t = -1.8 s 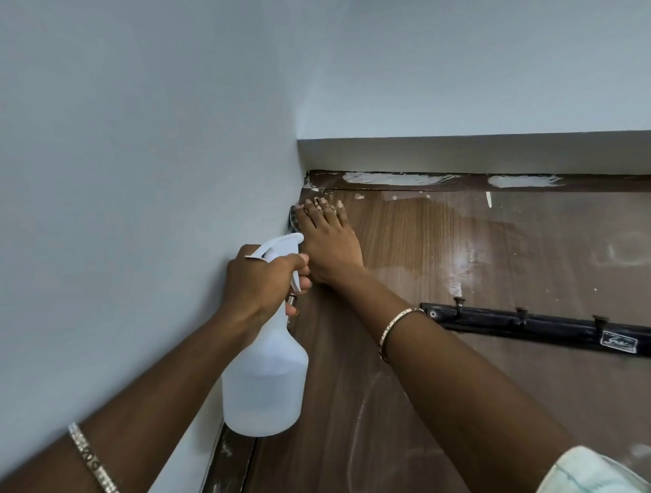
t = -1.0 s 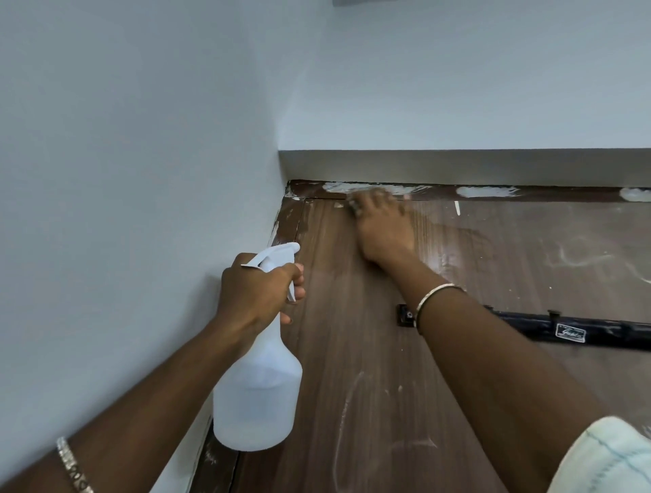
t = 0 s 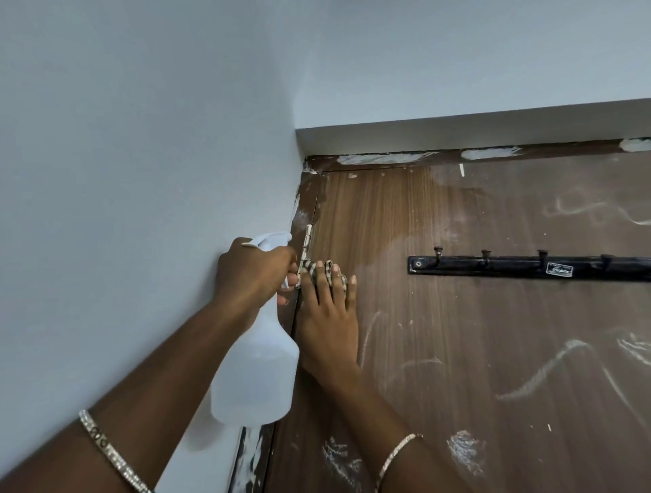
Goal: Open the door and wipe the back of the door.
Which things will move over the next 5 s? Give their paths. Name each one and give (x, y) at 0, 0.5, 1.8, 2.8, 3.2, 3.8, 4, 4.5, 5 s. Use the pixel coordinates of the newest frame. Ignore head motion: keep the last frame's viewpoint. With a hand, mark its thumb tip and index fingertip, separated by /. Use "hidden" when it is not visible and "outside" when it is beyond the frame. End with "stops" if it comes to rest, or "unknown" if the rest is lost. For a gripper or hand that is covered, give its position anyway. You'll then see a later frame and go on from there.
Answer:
translucent white spray bottle: (258, 346) (263, 351) (390, 270) (410, 292) (440, 291) (490, 279) (502, 285) (556, 285) (611, 288)
checkered cloth: (327, 274) (328, 249) (553, 156) (413, 180) (547, 149) (598, 154) (642, 152) outside (620, 168)
left hand: (289, 256)/(296, 248) (292, 259)/(296, 251) (438, 195)/(437, 203) (448, 209)/(446, 218) (475, 209)/(478, 219) (533, 192)/(534, 202) (545, 196)/(545, 204) (606, 191)/(609, 202) outside
right hand: (305, 304)/(309, 278) (299, 275)/(313, 240) (528, 170)/(542, 142) (401, 209)/(393, 178) (528, 161)/(535, 140) (586, 156)/(576, 137) (618, 161)/(625, 138) outside (617, 181)/(603, 153)

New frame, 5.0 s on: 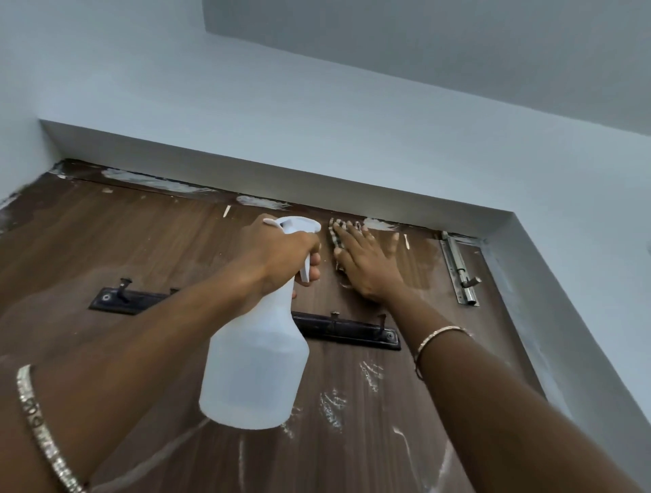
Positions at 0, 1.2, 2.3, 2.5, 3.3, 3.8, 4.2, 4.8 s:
translucent white spray bottle: (261, 341) (283, 351) (301, 437) (305, 451) (378, 438) (422, 404) (415, 409) (381, 447)
checkered cloth: (346, 236) (429, 259) (455, 325) (467, 309) (493, 314) (473, 250) (475, 259) (461, 320)
left hand: (313, 244)/(318, 252) (337, 254)/(343, 265) (353, 300)/(362, 304) (360, 301)/(372, 308) (419, 306)/(428, 298) (456, 295)/(453, 293) (450, 297)/(451, 304) (433, 320)/(441, 341)
right hand: (339, 246)/(338, 221) (419, 265)/(428, 242) (457, 341)/(452, 317) (474, 327)/(475, 306) (487, 329)/(490, 299) (472, 262)/(465, 241) (477, 275)/(468, 252) (457, 337)/(448, 301)

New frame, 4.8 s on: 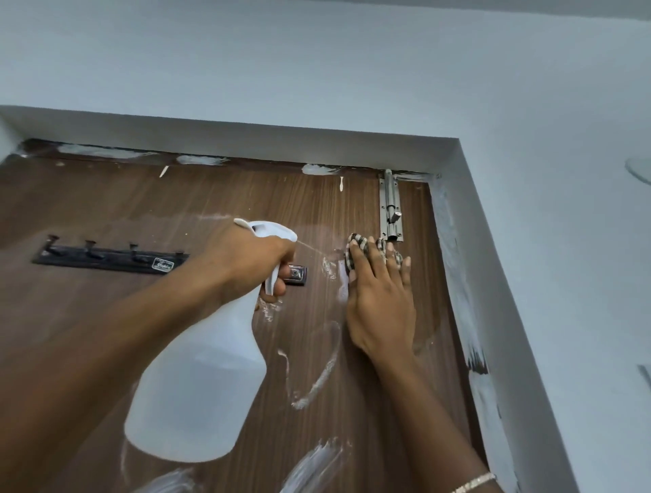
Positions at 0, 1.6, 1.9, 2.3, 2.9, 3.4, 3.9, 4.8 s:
translucent white spray bottle: (211, 356) (32, 366) (22, 364) (25, 381) (2, 383) outside outside outside
checkered cloth: (368, 254) (246, 232) (275, 237) (227, 228) (257, 226) (232, 233) (148, 220) (124, 228)
left hand: (288, 248)/(294, 267) (118, 256)/(121, 272) (108, 250)/(118, 267) (109, 267)/(120, 268) (90, 271)/(98, 275) (75, 275)/(83, 276) (28, 253)/(44, 256) outside/(22, 251)
right hand: (359, 271)/(359, 237) (257, 245)/(221, 221) (280, 254)/(258, 215) (220, 245)/(206, 213) (248, 239)/(241, 207) (225, 256)/(225, 230) (136, 238)/(136, 208) (115, 243)/(107, 212)

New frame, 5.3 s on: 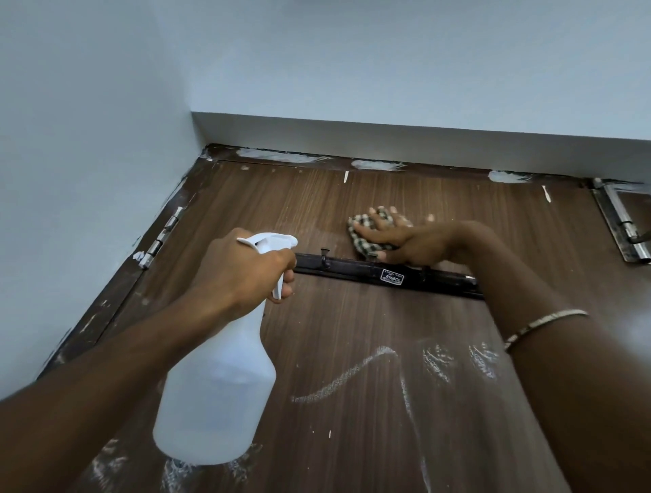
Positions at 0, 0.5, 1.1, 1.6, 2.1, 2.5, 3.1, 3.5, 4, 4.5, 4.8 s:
translucent white spray bottle: (225, 364) (219, 384) (157, 372) (136, 358) (98, 365) (84, 375) (87, 361) (70, 359) (49, 360) (45, 366) (60, 378)
checkered cloth: (374, 233) (339, 233) (294, 228) (315, 226) (268, 214) (256, 241) (224, 256) (243, 217) (217, 243) (223, 262) (233, 235)
left hand: (283, 251)/(287, 254) (283, 266)/(288, 269) (239, 252)/(233, 267) (213, 249)/(217, 253) (178, 259)/(174, 263) (167, 266)/(171, 270) (147, 254)/(153, 256) (136, 255)/(139, 268) (113, 254)/(127, 269) (115, 258)/(125, 277) (138, 271)/(134, 284)
right hand: (377, 253)/(352, 222) (339, 251)/(336, 224) (292, 247)/(291, 226) (306, 237)/(311, 220) (261, 216)/(280, 204) (243, 287)/(267, 271) (200, 278)/(236, 260) (219, 233)/(242, 204) (188, 267)/(216, 235) (194, 287)/(228, 257) (207, 253)/(233, 224)

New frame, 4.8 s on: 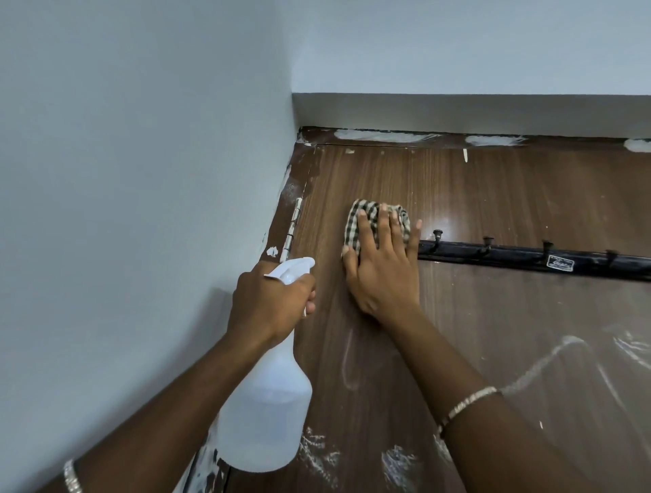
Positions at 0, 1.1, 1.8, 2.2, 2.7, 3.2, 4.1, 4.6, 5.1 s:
translucent white spray bottle: (267, 381) (340, 397) (441, 418) (496, 440) (570, 477) outside outside outside outside
checkered cloth: (372, 226) (474, 276) (517, 283) (574, 289) (552, 294) (588, 294) outside (636, 293) outside
left hand: (308, 271)/(310, 285) (373, 278)/(378, 269) (450, 295)/(465, 309) (490, 310)/(510, 321) (566, 330)/(569, 343) (629, 337)/(619, 364) outside/(622, 362) outside outside
right hand: (351, 246)/(366, 214) (461, 306)/(470, 273) (488, 306)/(490, 272) (577, 321)/(562, 282) (567, 327)/(531, 285) (574, 322)/(567, 278) outside (634, 324)/(616, 286) outside

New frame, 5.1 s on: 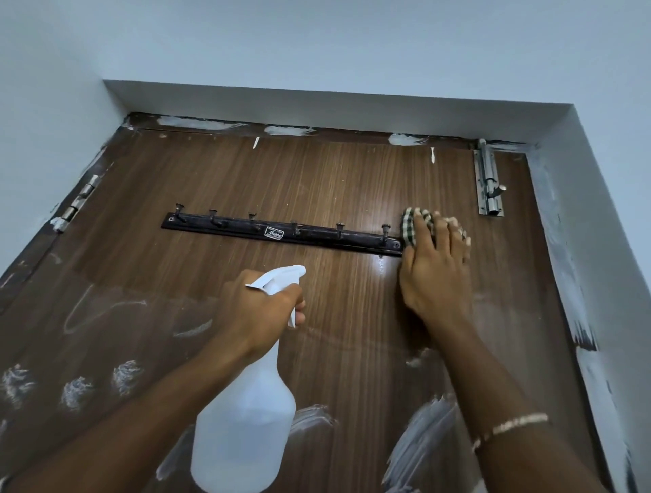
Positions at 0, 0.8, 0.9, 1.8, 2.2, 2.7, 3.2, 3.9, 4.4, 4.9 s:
translucent white spray bottle: (249, 396) (280, 403) (285, 405) (318, 423) (330, 447) outside outside outside outside outside
checkered cloth: (429, 230) (525, 277) (523, 285) (524, 353) (516, 276) (526, 388) (548, 405) (455, 357) (422, 365) (507, 389)
left hand: (295, 288)/(299, 300) (318, 296)/(327, 296) (321, 298)/(331, 298) (358, 312)/(364, 300) (369, 333)/(382, 318) (376, 366)/(390, 347) (387, 400)/(398, 415) (361, 393)/(379, 394) (332, 394)/(348, 397) (292, 401)/(302, 410)
right hand: (413, 247)/(423, 214) (513, 295)/(535, 264) (505, 307)/(529, 275) (508, 385)/(523, 336) (501, 295)/(513, 258) (507, 418)/(519, 364) (532, 439)/(551, 389) (438, 382)/(443, 335) (394, 391)/(413, 348) (470, 405)/(504, 374)

